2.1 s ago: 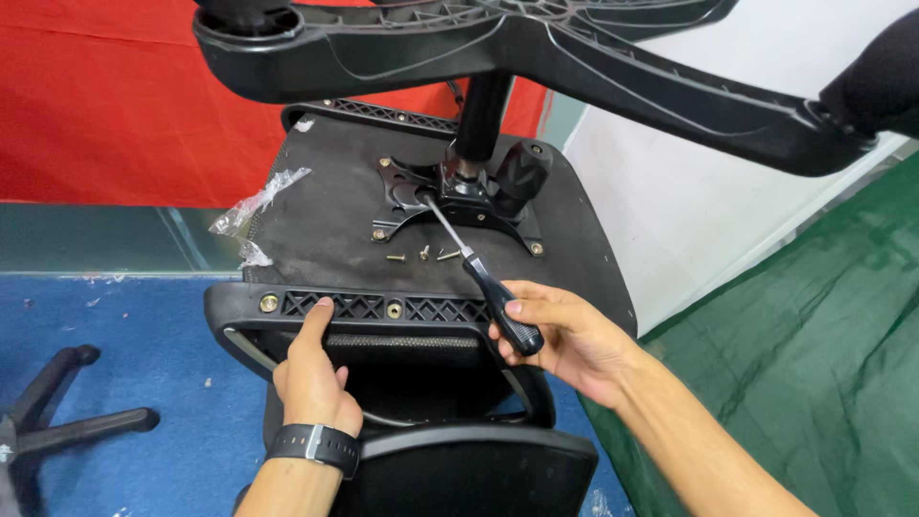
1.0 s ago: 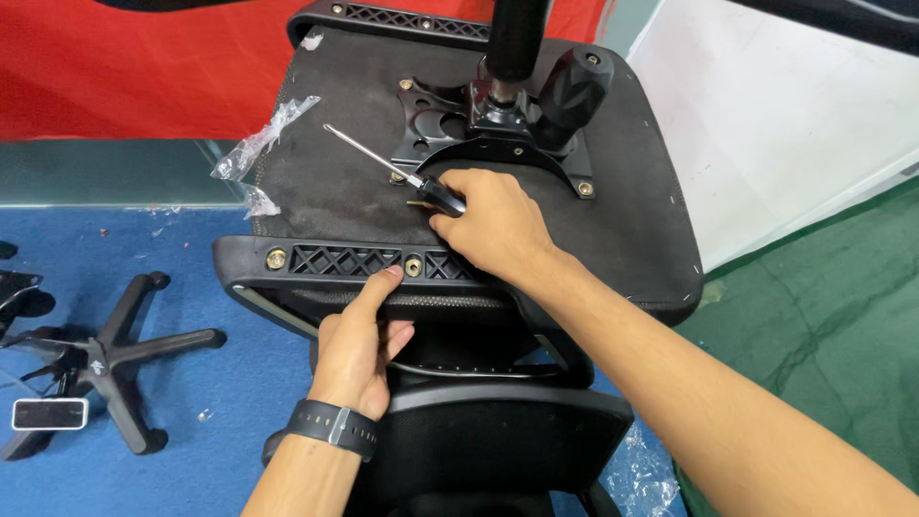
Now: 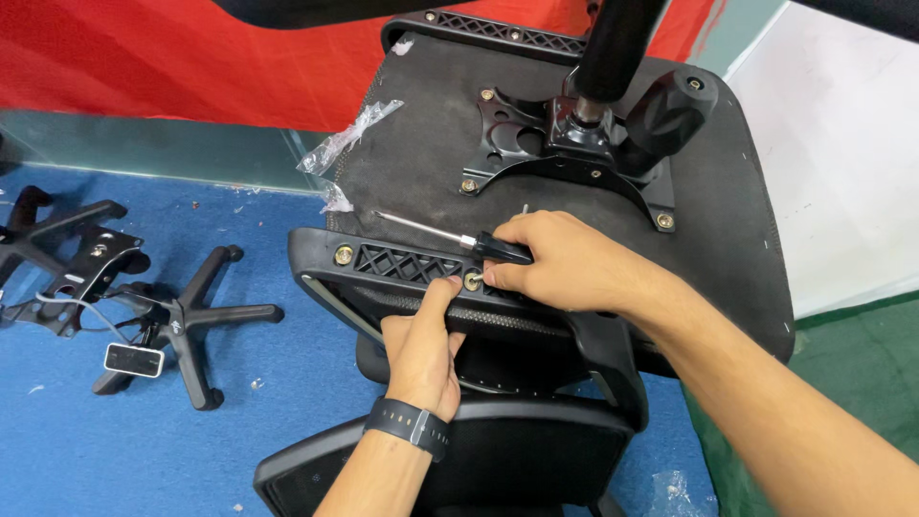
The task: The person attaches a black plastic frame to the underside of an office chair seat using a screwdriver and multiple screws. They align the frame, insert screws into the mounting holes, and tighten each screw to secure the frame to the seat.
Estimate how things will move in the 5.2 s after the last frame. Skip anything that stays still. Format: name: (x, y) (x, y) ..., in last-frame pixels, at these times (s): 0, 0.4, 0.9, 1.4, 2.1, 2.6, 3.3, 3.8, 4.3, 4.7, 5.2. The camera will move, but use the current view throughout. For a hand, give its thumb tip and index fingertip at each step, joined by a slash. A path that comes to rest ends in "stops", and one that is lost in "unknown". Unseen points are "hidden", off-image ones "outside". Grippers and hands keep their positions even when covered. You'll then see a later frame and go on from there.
black-handled screwdriver: (474, 243) (450, 247) (444, 245) (444, 245) (452, 233) (442, 244) (444, 230) (454, 235) (503, 263) (508, 261) (491, 257)
brass-colored screw: (477, 279) hidden hidden hidden (463, 280) hidden hidden (447, 291) stops
black plastic armrest frame: (458, 277) (451, 277) (456, 281) (455, 284) (447, 283) (436, 284) stops
left hand: (452, 280)/(468, 286) (454, 280)/(461, 281) (453, 283)/(466, 283) (452, 286)/(460, 288) (437, 282)/(445, 283) (436, 285)/(441, 281) (429, 282)/(448, 280) (431, 282)/(441, 289) (429, 283)/(430, 291) (430, 281)/(433, 292) (431, 278)/(439, 295)
right hand: (484, 278)/(487, 263) (473, 283)/(478, 266) (469, 282)/(474, 261) (472, 286)/(479, 263) (463, 276)/(477, 280) (459, 290)/(473, 284) (456, 279)/(469, 265) (483, 270)/(490, 227) (538, 269)/(567, 200) (528, 262)/(548, 202) (491, 256)/(527, 172)

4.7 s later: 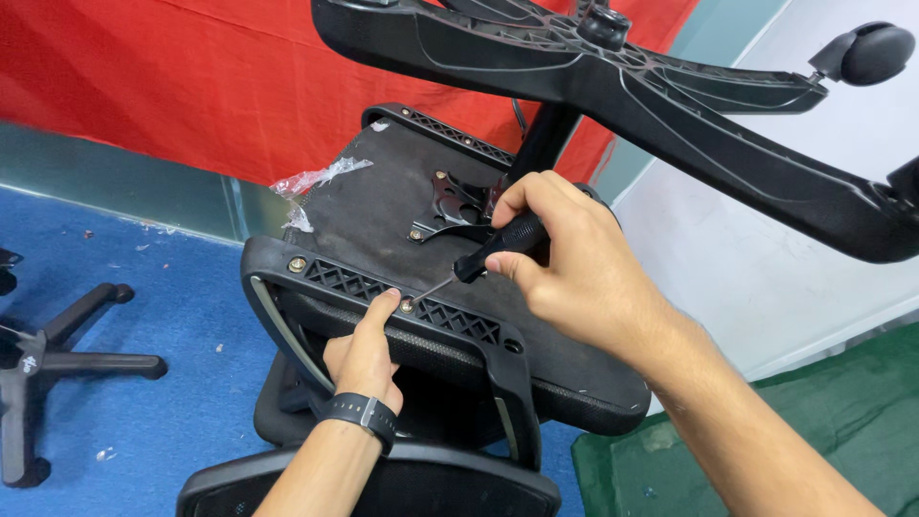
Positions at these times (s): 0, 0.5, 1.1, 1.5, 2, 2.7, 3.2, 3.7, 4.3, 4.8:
black-handled screwdriver: (477, 263) (464, 260) (450, 249) (441, 252) (437, 244) (427, 236) (421, 235) (420, 226) (429, 235) (422, 229)
right hand: (489, 266)/(509, 225) (465, 258)/(495, 206) (450, 209)/(479, 195) (441, 222)/(489, 207) (425, 198)/(463, 199) (415, 202)/(435, 168) (404, 208)/(438, 192) (417, 209)/(422, 185) (434, 213)/(446, 179) (413, 202)/(428, 174)

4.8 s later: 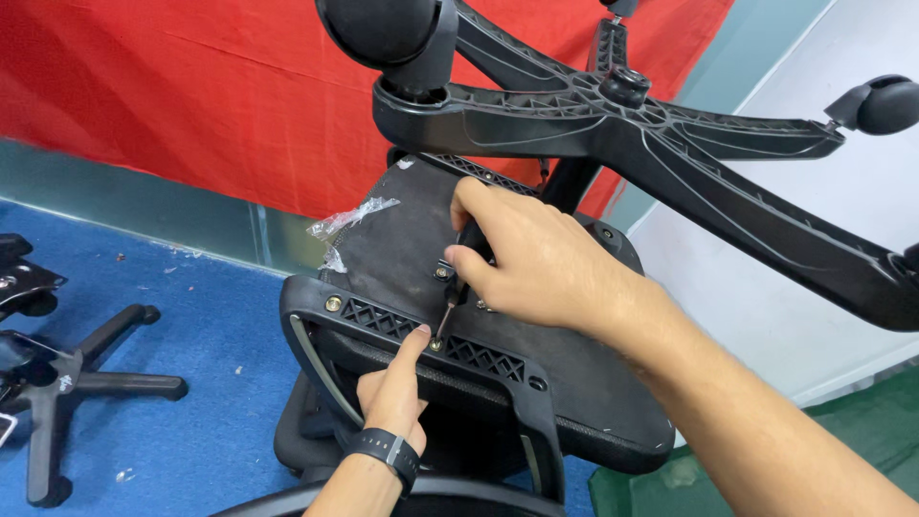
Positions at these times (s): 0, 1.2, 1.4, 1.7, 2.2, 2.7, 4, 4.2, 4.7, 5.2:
left hand: (425, 330)/(427, 350) (363, 312)/(369, 341) (367, 311)/(366, 346) (361, 316)/(366, 334) (408, 333)/(410, 343) (424, 342)/(432, 356) (423, 339)/(431, 351) stops
right hand: (452, 257)/(466, 229) (451, 267)/(454, 234) (473, 261)/(471, 229) (464, 254)/(500, 227) (462, 245)/(470, 209) (437, 229)/(459, 228) (467, 239)/(465, 218) (462, 238)/(486, 224) (473, 260)/(477, 235) (440, 252)/(473, 233)

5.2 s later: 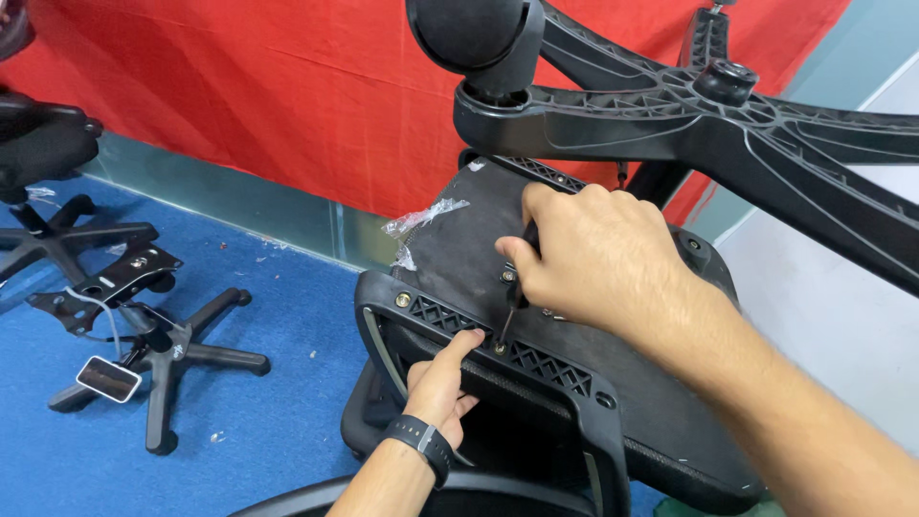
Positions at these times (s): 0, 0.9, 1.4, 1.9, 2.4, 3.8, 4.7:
black-handled screwdriver: (518, 289) (521, 283) (534, 281) (534, 284) (528, 282) (547, 280) (566, 291)
brass-colored screw: (500, 348) (498, 345) (495, 346) (496, 345) (497, 343) (509, 344) (525, 344)
left hand: (477, 333)/(486, 346) (479, 332)/(485, 346) (477, 332)/(479, 344) (478, 330)/(477, 339) (477, 329)/(480, 341) (479, 327)/(477, 338) (474, 327)/(471, 330)
right hand: (508, 248)/(543, 229) (520, 240)/(537, 209) (529, 234)/(557, 232) (525, 236)/(552, 231) (523, 249)/(543, 226) (551, 239)/(579, 222) (567, 267)/(579, 237)

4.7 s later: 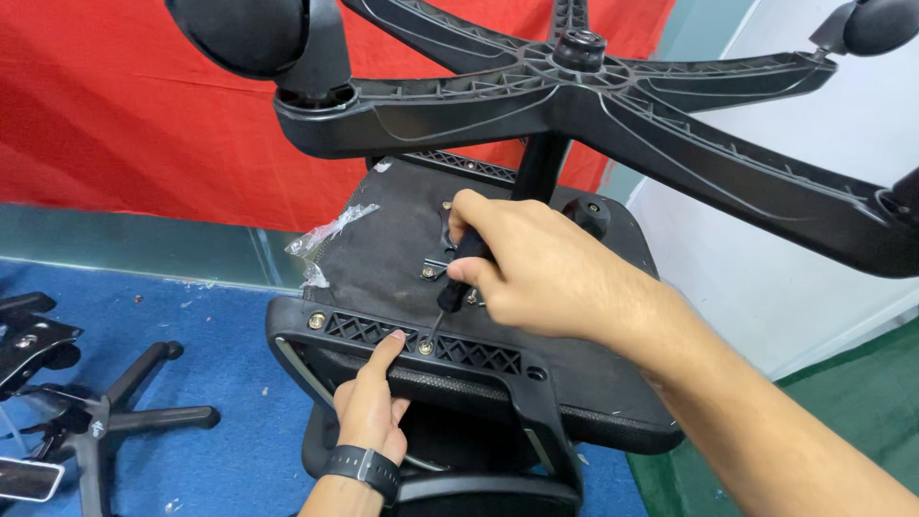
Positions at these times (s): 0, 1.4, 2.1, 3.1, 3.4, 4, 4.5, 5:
black-handled screwdriver: (455, 289) (459, 290) (439, 289) (445, 284) (441, 285) (434, 284) (438, 285) (452, 278)
right hand: (450, 266)/(460, 235) (445, 257)/(497, 248) (416, 271)/(452, 227) (442, 249)/(441, 210) (413, 260)/(465, 240) (414, 250)/(441, 232) (422, 255)/(442, 239) (454, 243)/(466, 228)

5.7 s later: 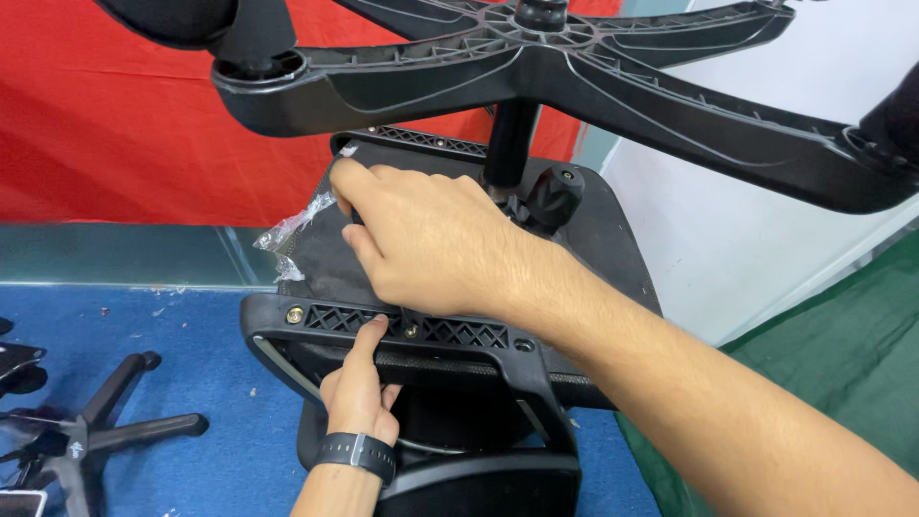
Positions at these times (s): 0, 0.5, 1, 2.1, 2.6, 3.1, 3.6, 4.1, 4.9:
black-handled screwdriver: (392, 287) (404, 283) (411, 280) (415, 262) (426, 267) (414, 262) (488, 271) (572, 280) (543, 250)
left hand: (382, 321)/(389, 332) (382, 319)/(386, 333) (377, 318)/(378, 336) (370, 333)/(384, 341) (383, 335)/(396, 345) (380, 332)/(398, 343) (298, 309)/(309, 376) (451, 329)/(428, 368) (446, 337)/(446, 360)
right hand: (353, 237)/(364, 207) (383, 231)/(395, 203) (368, 238)/(386, 208) (383, 218)/(420, 175) (392, 229)/(440, 203) (397, 225)/(413, 201) (495, 244)/(518, 227) (600, 271)/(603, 243) (526, 254)/(529, 236)

